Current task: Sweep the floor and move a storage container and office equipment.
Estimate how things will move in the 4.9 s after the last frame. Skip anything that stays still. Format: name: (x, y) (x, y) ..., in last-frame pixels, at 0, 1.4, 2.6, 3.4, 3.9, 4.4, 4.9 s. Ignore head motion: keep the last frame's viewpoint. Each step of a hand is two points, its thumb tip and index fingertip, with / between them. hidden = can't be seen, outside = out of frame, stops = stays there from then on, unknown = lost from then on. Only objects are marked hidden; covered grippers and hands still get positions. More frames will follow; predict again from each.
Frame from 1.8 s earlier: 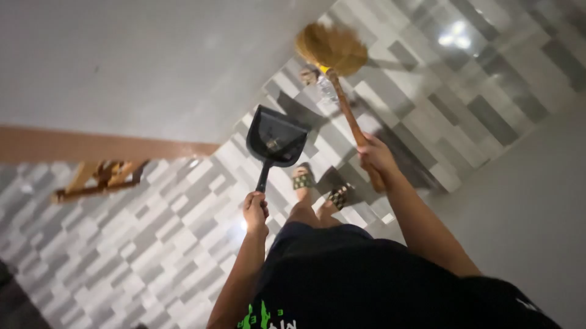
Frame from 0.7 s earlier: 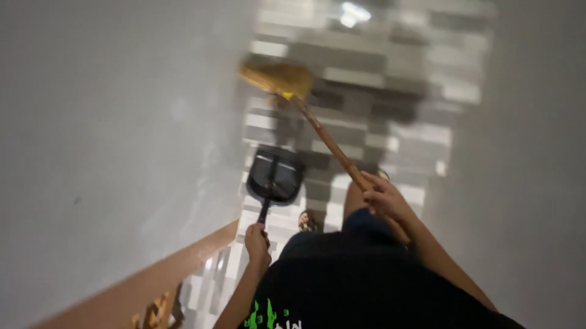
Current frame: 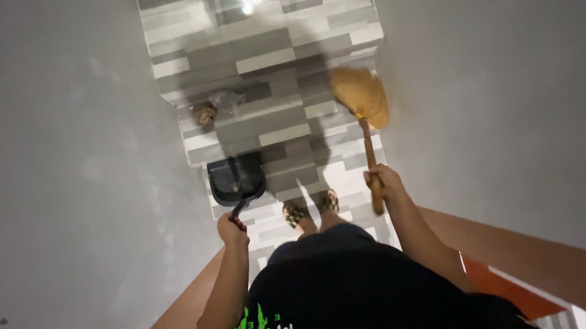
straw broom with wooden handle: (365, 130) (244, 136) (216, 168) (222, 140) (231, 168) (286, 124) (297, 150)
black dustpan: (236, 181) (214, 191) (204, 189) (204, 183) (210, 185) (218, 184) (245, 178)
crumpled brown paper: (205, 113) (205, 113) (207, 194) (207, 194) (208, 193) (211, 193) (231, 189)
crumpled clear plastic wrapper: (228, 102) (214, 133) (215, 183) (215, 181) (219, 181) (224, 181) (246, 177)
left hand: (229, 212)/(232, 216) (210, 222)/(212, 225) (201, 214)/(204, 214) (203, 218)/(205, 218) (208, 215)/(210, 216) (223, 219)/(225, 220) (237, 227)/(239, 229)
right hand: (371, 165)/(370, 164) (270, 150)/(269, 155) (276, 190)/(267, 178) (273, 168)/(267, 153) (272, 183)/(265, 176) (321, 159)/(318, 144) (359, 184)/(349, 171)

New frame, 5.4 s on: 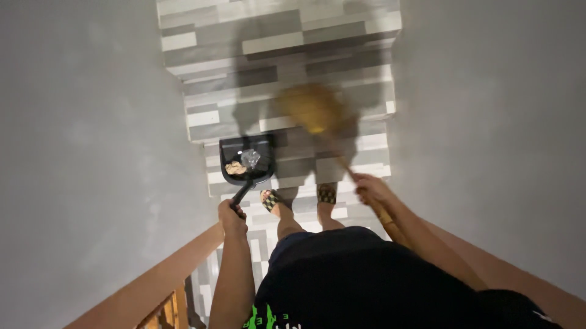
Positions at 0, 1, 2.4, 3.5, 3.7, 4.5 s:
straw broom with wooden handle: (334, 152) (359, 118) (287, 121) (204, 129) (225, 111) (224, 85)
black dustpan: (247, 160) (242, 162) (223, 159) (201, 155) stops
crumpled brown paper: (235, 168) (230, 169) (210, 166) (184, 162) stops
crumpled clear plastic wrapper: (250, 159) (245, 161) (227, 157) (204, 153) stops
left hand: (230, 199)/(233, 203) (224, 200)/(227, 205) (216, 203)/(217, 206) (198, 196)/(199, 197) stops
right hand: (358, 183)/(355, 177) (377, 153)/(375, 146) (300, 154)/(303, 144) (250, 150)/(244, 140) (272, 143)/(268, 131) (255, 121)/(257, 108)

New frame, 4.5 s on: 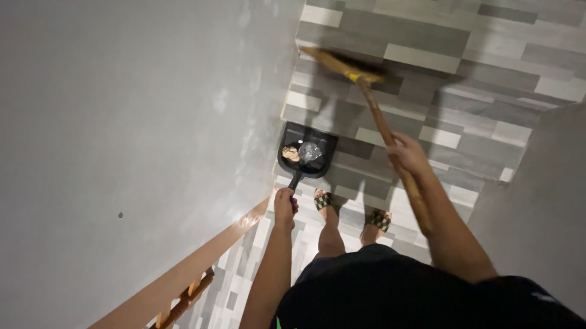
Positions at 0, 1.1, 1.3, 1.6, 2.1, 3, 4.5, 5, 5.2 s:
straw broom with wooden handle: (370, 97) (349, 171) (359, 176) (398, 162) (390, 165) (398, 231) (369, 223) (315, 218) (324, 216)
black dustpan: (307, 151) (311, 168) (312, 170) (318, 180) (320, 180) (320, 209) (299, 259) (286, 246) (281, 241)
crumpled brown paper: (291, 154) (298, 167) (298, 169) (303, 184) (306, 187) (306, 212) (288, 266) (275, 253) (269, 246)
crumpled clear plastic wrapper: (310, 152) (317, 165) (316, 166) (320, 179) (322, 180) (324, 210) (302, 259) (291, 248) (285, 242)
left hand: (290, 191)/(291, 191) (298, 198)/(299, 197) (297, 199)/(297, 199) (296, 221)/(298, 220) (302, 243)/(301, 238) (292, 254)/(291, 252) (296, 299)/(295, 301) (285, 284)/(284, 285) (279, 277)/(278, 277)
right hand: (387, 150)/(390, 134) (388, 207)/(382, 194) (414, 223)/(405, 206) (415, 197)/(413, 182) (429, 222)/(427, 199) (402, 301)/(407, 281) (381, 240)/(380, 243) (338, 240)/(337, 232) (362, 255)/(361, 242)

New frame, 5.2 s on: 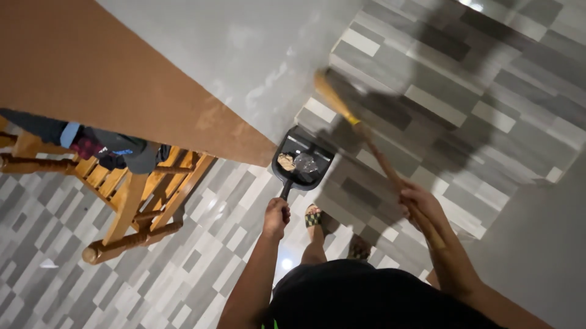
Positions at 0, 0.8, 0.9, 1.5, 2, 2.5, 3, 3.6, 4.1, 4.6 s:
straw broom with wooden handle: (366, 139) (366, 141) (375, 126) (374, 127) (341, 160) (366, 187) (478, 246) (402, 179) (328, 154) (396, 120)
black dustpan: (302, 161) (302, 150) (303, 150) (302, 150) (305, 155) (313, 159) (321, 165) (312, 160) (306, 153) (308, 155)
crumpled brown paper: (286, 162) (288, 147) (288, 148) (288, 147) (292, 151) (299, 157) (309, 163) (299, 157) (294, 148) (296, 155)
crumpled clear plastic wrapper: (306, 164) (309, 151) (310, 151) (308, 153) (313, 156) (319, 160) (327, 168) (318, 161) (314, 153) (316, 164)
left hand: (285, 203)/(284, 202) (286, 182)/(284, 180) (289, 182)/(288, 181) (292, 183)/(291, 183) (290, 178)/(290, 177) (292, 185)/(293, 185) (293, 181)/(294, 183) (293, 183)/(292, 184) (294, 180)/(295, 181) (294, 177)/(294, 178)
right hand: (402, 189)/(399, 182) (401, 187)/(397, 182) (392, 167)/(393, 160) (402, 172)/(401, 164) (381, 211)/(378, 197) (383, 225)/(384, 213) (459, 287)/(460, 274) (396, 192)/(393, 193) (346, 202)/(346, 188) (417, 202)/(416, 184)

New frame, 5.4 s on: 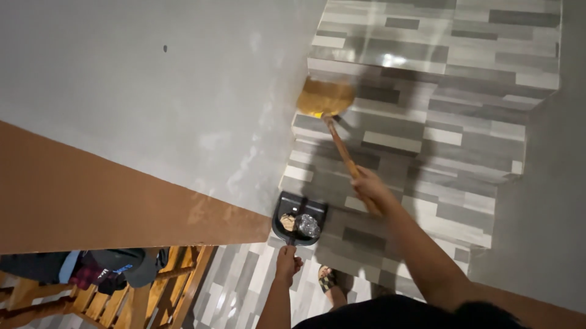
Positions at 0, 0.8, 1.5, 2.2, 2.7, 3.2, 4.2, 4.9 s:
straw broom with wooden handle: (331, 130) (329, 152) (379, 241) (382, 232) (298, 230) (424, 290) (354, 306) (296, 253)
black dustpan: (299, 219) (296, 218) (302, 230) (296, 230) (286, 226) (297, 233) (270, 324) outside
crumpled brown paper: (287, 222) (286, 219) (290, 233) (286, 232) (277, 226) (288, 235) outside outside
crumpled clear plastic wrapper: (309, 225) (305, 223) (311, 237) (305, 237) (296, 231) (307, 240) (282, 325) outside
left hand: (295, 247)/(295, 248) (294, 244)/(295, 246) (296, 245)/(296, 249) (287, 250)/(288, 254) (280, 241)/(282, 245) (278, 253)/(278, 255) outside outside
right hand: (353, 184)/(352, 167) (353, 214)/(356, 194) outside/(407, 315) (369, 276)/(372, 266) (316, 312)/(321, 287) outside outside (332, 273)/(328, 277)

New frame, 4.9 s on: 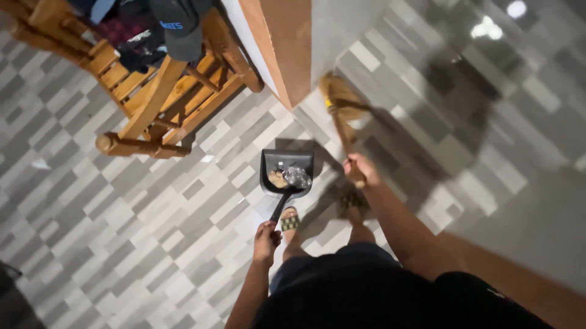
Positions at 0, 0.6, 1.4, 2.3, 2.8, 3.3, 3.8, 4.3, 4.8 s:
straw broom with wooden handle: (337, 120) (360, 119) (365, 118) (371, 121) (371, 122) (338, 138) (348, 106) (363, 111) (319, 164)
black dustpan: (287, 173) (301, 169) (307, 166) (307, 172) (302, 177) (303, 176) (306, 174) (305, 178) (277, 203)
crumpled brown paper: (277, 179) (295, 177) (301, 175) (301, 179) (295, 186) (297, 184) (300, 182) (300, 185) (270, 211)
crumpled clear plastic wrapper: (297, 177) (312, 168) (318, 167) (318, 171) (313, 177) (314, 177) (316, 174) (316, 178) (288, 205)
left hand: (271, 225)/(273, 223) (300, 222)/(302, 222) (306, 216)/(309, 217) (306, 220)/(308, 220) (302, 224)/(303, 224) (303, 225)/(303, 225) (306, 224)/(307, 223) (301, 224)/(301, 222) (270, 248)/(271, 248)
right hand: (359, 154)/(354, 156) (383, 154)/(381, 157) (402, 165)/(394, 162) (402, 157)/(406, 165) (418, 166)/(412, 168) (398, 171)/(391, 169) (375, 149)/(371, 133) (422, 161)/(414, 151) (356, 205)/(352, 195)

